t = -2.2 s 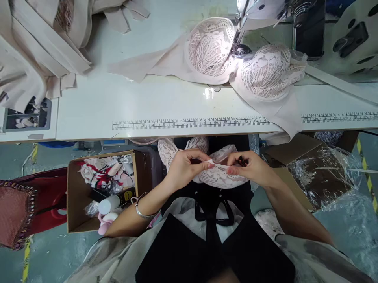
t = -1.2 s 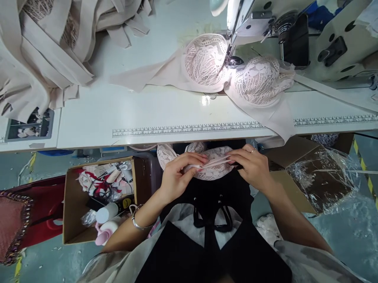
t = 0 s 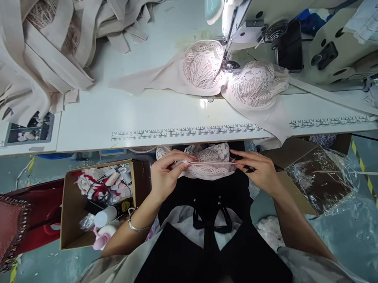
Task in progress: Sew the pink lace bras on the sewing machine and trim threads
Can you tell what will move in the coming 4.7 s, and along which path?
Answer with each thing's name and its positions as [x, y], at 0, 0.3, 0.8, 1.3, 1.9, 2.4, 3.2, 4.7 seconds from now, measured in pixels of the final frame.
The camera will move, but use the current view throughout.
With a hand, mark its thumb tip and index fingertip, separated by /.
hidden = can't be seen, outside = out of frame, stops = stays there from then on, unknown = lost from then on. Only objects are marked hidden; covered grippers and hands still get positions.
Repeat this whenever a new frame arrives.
pink lace bra: [204, 162] [203, 162] [205, 162] [208, 163] [209, 163] [191, 159] [192, 158] [189, 158]
black thread snips: [249, 169] [248, 169] [249, 165] [264, 166] [273, 163] [249, 171] [260, 168] [246, 159]
left hand: [191, 160]/[193, 161] [189, 159]/[191, 159] [188, 159]/[189, 158] [185, 154]/[185, 155] [188, 155]/[187, 154] [232, 171]/[227, 179] [223, 159]/[220, 169] [225, 154]/[224, 159]
right hand: [235, 163]/[232, 165] [234, 164]/[229, 167] [233, 162]/[233, 165] [245, 159]/[254, 167] [252, 159]/[253, 163] [229, 169]/[232, 174] [234, 165]/[241, 170] [225, 159]/[232, 161]

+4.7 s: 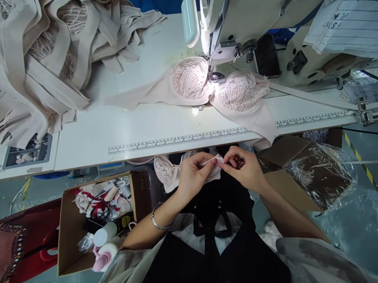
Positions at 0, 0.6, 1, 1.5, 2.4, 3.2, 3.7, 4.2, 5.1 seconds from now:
pink lace bra: [184, 165] [185, 165] [185, 165] [184, 164] [184, 165] [184, 165] [184, 164] [209, 167] [202, 164]
black thread snips: [237, 161] [238, 159] [237, 157] [237, 157] [234, 161] [232, 162] [233, 162] [285, 161] [259, 150]
left hand: [218, 158]/[218, 163] [218, 158]/[220, 160] [219, 161]/[219, 161] [220, 161]/[218, 162] [220, 162]/[219, 164] [216, 160]/[214, 153] [215, 161]/[217, 163] [195, 168]/[194, 171] [182, 162]/[180, 160]
right hand: [218, 163]/[225, 165] [220, 157]/[222, 160] [219, 158]/[223, 160] [219, 157]/[222, 160] [217, 161]/[224, 162] [215, 163]/[220, 165] [219, 158]/[217, 157] [257, 154]/[255, 155] [236, 153]/[239, 154]

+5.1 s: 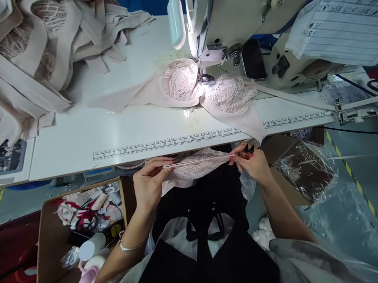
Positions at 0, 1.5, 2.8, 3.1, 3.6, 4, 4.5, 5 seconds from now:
pink lace bra: [194, 167] [177, 171] [174, 169] [174, 169] [175, 169] [175, 169] [202, 170] [195, 171]
black thread snips: [248, 150] [234, 170] [227, 163] [224, 164] [225, 157] [226, 164] [257, 162] [268, 159]
left hand: [173, 166]/[171, 163] [216, 172]/[215, 178] [214, 165]/[214, 169] [213, 165]/[213, 169] [212, 165]/[215, 167] [210, 164]/[209, 154] [195, 168]/[195, 172] [179, 171]/[176, 165]
right hand: [227, 154]/[230, 155] [214, 171]/[216, 176] [212, 163]/[216, 163] [209, 166]/[217, 166] [224, 151]/[221, 156] [212, 164]/[213, 165] [235, 158]/[235, 158] [246, 156]/[249, 156]

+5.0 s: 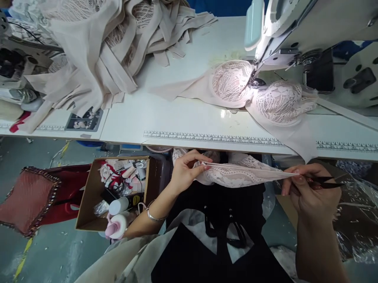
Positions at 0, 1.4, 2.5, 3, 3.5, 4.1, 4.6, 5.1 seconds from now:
pink lace bra: [227, 171] [200, 177] [199, 161] stops
pink lace bra: [248, 97] [248, 97] [249, 96] [247, 104] [244, 103] [245, 102] [244, 107] [241, 109]
black thread snips: [324, 182] [248, 167] [270, 112] [278, 93] [266, 101] [267, 95] [268, 100] [265, 103]
left hand: [213, 166]/[211, 160] [186, 170]/[182, 176] [237, 107]/[247, 105] [240, 95]/[238, 105] [234, 92]/[243, 95] [241, 91]/[240, 95] [240, 100]/[247, 96] [236, 92]/[248, 89]
right hand: [292, 172]/[296, 173] [245, 164]/[240, 166] [287, 72]/[295, 82] [274, 95]/[266, 88] [271, 99]/[250, 92] [258, 97]/[264, 97] [269, 96]/[256, 92] [272, 101]/[252, 91]

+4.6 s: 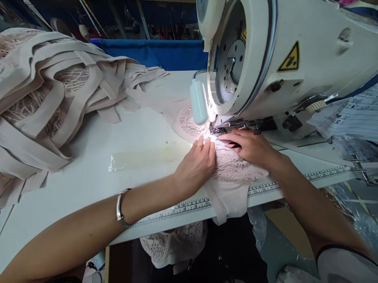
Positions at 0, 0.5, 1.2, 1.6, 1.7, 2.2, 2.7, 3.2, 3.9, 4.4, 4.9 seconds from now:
pink lace bra: [213, 151] [210, 154] [202, 151] [199, 154] [196, 154] [190, 151] [186, 146] [183, 141] [181, 137] [178, 133] [173, 124]
black thread snips: [232, 145] [231, 149] [234, 148] [231, 154] [231, 153] [232, 154] [231, 154] [230, 155] [232, 154] stops
left hand: [207, 154]/[212, 144] [200, 146]/[211, 139] [214, 156]/[213, 161] [212, 151]/[215, 151] [210, 147]/[211, 149] [202, 144]/[206, 151] [206, 145]/[213, 149] [207, 147]/[209, 151] [210, 151]/[215, 151] [204, 144]/[213, 143] [198, 136]/[205, 137]
right hand: [232, 142]/[220, 139] [236, 146]/[215, 138] [232, 145]/[217, 143] [229, 143]/[214, 147] [227, 144]/[213, 145] [231, 143]/[213, 145] [226, 143]/[214, 146] [223, 146]/[216, 149] [227, 143]/[215, 146] [231, 142]/[215, 145] [234, 142]/[219, 148]

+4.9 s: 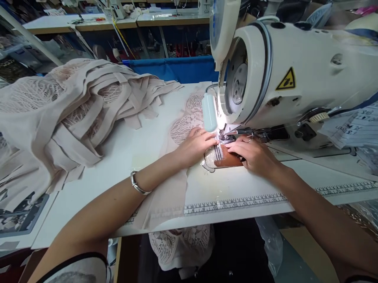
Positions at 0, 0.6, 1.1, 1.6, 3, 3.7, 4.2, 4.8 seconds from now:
pink lace bra: [186, 130] [189, 142] stops
pink lace bra: [44, 90] [31, 94] [2, 95] [137, 217] [202, 198] [201, 199] [196, 213] [192, 214]
black thread snips: [242, 159] [243, 158] [241, 157] hidden [210, 194] [207, 199] [199, 215] [197, 214]
left hand: [208, 142]/[215, 144] [44, 106]/[24, 92] outside unknown
right hand: [243, 149]/[228, 154] [241, 150]/[228, 154] [238, 151]/[227, 155] [218, 245]/[216, 282] [208, 187]/[212, 198] [204, 199]/[211, 201] [192, 217]/[206, 224] [189, 216]/[202, 224]

